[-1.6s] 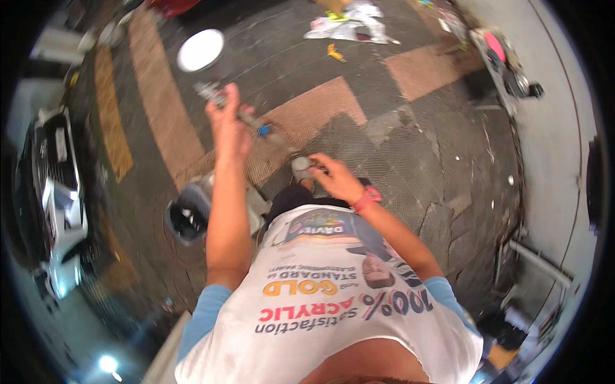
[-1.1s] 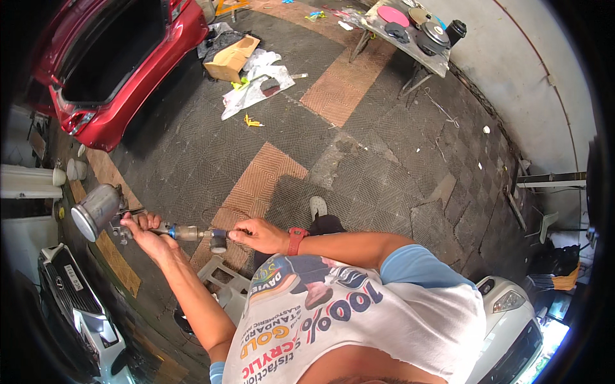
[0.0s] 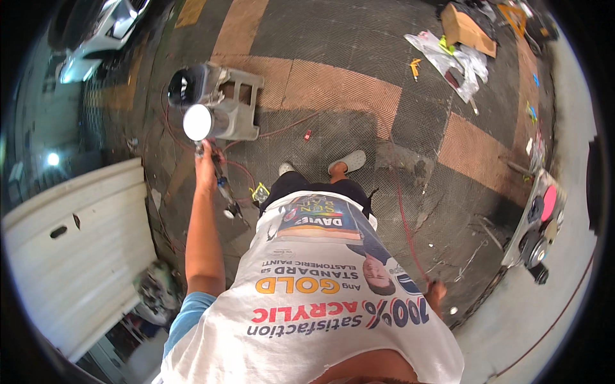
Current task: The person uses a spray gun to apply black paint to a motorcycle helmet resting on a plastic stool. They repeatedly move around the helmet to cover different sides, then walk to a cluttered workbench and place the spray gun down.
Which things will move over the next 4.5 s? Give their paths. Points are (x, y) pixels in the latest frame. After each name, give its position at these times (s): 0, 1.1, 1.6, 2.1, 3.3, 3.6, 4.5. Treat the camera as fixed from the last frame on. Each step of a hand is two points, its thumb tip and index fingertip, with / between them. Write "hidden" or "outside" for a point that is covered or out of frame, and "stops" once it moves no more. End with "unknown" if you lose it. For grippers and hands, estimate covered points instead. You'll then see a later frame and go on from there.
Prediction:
metal spray gun with white-lidded cup: (204, 134) (260, 264) (258, 253) (267, 232) (286, 208) (281, 207) (258, 197)
gray plastic step stool: (229, 102) (229, 102) (229, 102) (229, 102) (231, 89) (231, 90) (236, 95)
glossy black helmet shell: (184, 86) (184, 86) (184, 86) (184, 86) (190, 75) (192, 73) (201, 75)
red air hose: (396, 178) (232, 148) stops
left hand: (206, 136)/(216, 137) (260, 266)/(264, 267) (258, 255)/(262, 256) (267, 234)/(267, 237) (285, 209)/(283, 216) (281, 210)/(275, 215) (257, 201)/(253, 200)
right hand: (435, 273)/(432, 274) (340, 188)/(349, 186) (289, 140)/(302, 138) (236, 74)/(251, 78) (222, 65)/(228, 65) (225, 63)/(228, 67) (232, 65)/(230, 69)

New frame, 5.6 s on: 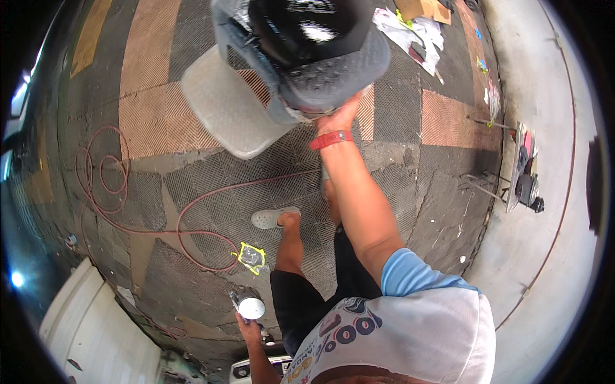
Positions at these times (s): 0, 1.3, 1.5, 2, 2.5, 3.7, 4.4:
metal spray gun with white-lidded cup: (247, 306) (315, 216) (311, 226) (308, 223) (303, 224) (232, 221) (172, 126)
gray plastic step stool: (274, 82) (429, 108) (427, 114) (425, 104) stops
glossy black helmet shell: (312, 27) (485, 108) (487, 111) (483, 106) stops
left hand: (251, 315)/(236, 308) (312, 222)/(304, 209) (303, 225)/(295, 218) (299, 220)/(293, 213) (293, 221)/(286, 213) (248, 236)/(238, 234) (174, 145)/(163, 134)
right hand: (368, 85)/(341, 70) (480, 139)/(472, 129) (481, 140)/(472, 132) (455, 163)/(440, 164) (384, 250)/(385, 255) (431, 182)/(424, 186) (413, 172)/(408, 178)

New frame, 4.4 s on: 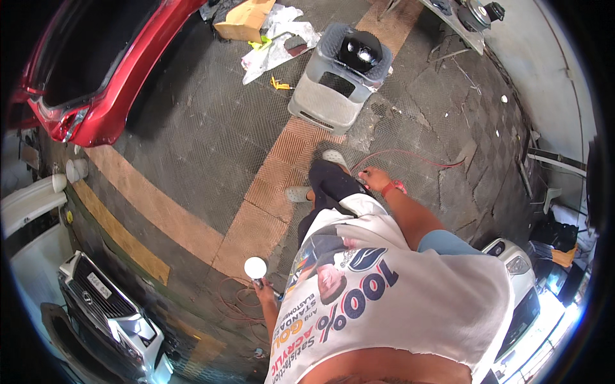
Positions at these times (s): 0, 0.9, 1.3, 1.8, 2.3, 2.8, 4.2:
metal spray gun with white-lidded cup: (257, 272) (227, 248) (216, 252) (205, 266) (144, 255) (107, 245) (84, 243)
left hand: (265, 277)/(257, 276) (243, 248)/(236, 250) (224, 250)/(222, 253) (205, 269)/(210, 272) (156, 265)/(164, 268) (108, 247)/(114, 250) (82, 243)/(86, 245)
right hand: (360, 174)/(366, 171) (333, 121)/(339, 124) (315, 129)/(325, 129) (223, 148)/(234, 143) (156, 150)/(168, 142) (84, 187)/(88, 178) (55, 181)/(57, 177)

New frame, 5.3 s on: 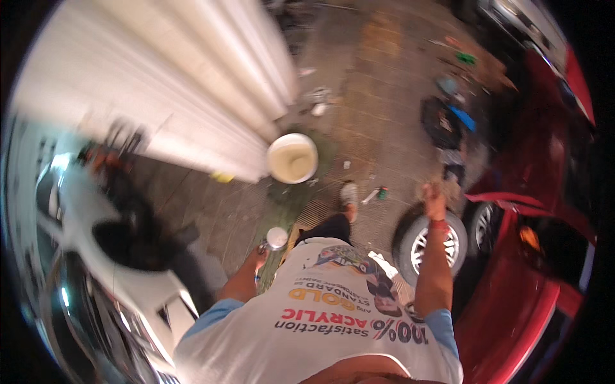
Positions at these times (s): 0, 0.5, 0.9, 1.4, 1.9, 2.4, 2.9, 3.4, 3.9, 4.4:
metal spray gun with white-lidded cup: (273, 241) (336, 123) (358, 82) (376, 32) outside outside outside outside outside outside
left hand: (282, 243)/(275, 238) (332, 129)/(325, 129) (361, 84)/(355, 86) (376, 34)/(371, 37) outside outside outside outside outside outside
right hand: (437, 192)/(440, 186) (427, 226)/(423, 236) (474, 64)/(477, 69) (458, 36)/(461, 42) (456, 31)/(457, 39) outside outside outside outside outside

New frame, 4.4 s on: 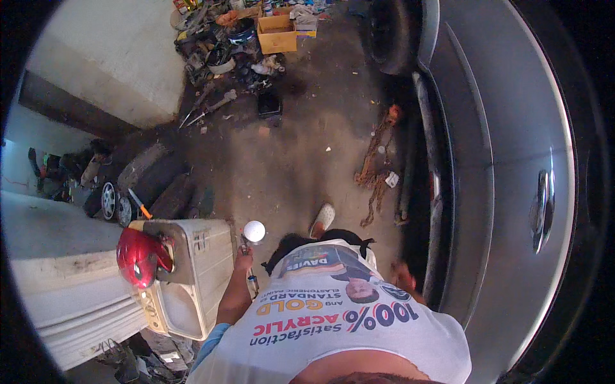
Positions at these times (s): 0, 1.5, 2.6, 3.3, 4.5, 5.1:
metal spray gun with white-lidded cup: (251, 235) (296, 39) outside outside outside outside
left hand: (250, 247)/(245, 246) (298, 40)/(292, 45) outside outside outside outside
right hand: (381, 255)/(385, 260) outside outside outside outside outside

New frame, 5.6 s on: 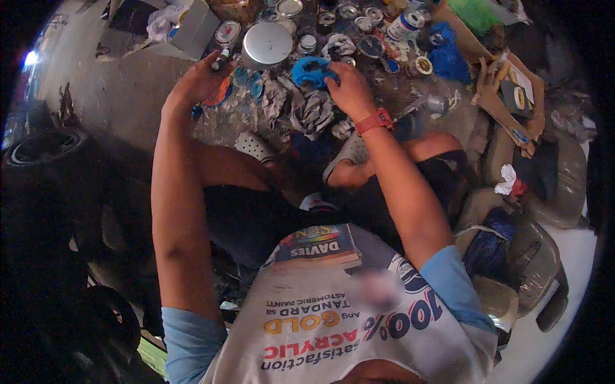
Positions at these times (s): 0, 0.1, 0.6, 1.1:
metal spray gun with white-lidded cup: (256, 49) (252, 56) (240, 66) (247, 70)
blue plastic can cover: (311, 72) (311, 72) (309, 69) (322, 64)
left hand: (234, 64)/(217, 53) (233, 70)/(219, 58) (216, 75)/(208, 65) (222, 78)/(211, 71)
right hand: (326, 78)/(331, 67) (314, 93)/(318, 80) (308, 96)/(308, 84) (325, 63)/(328, 62)

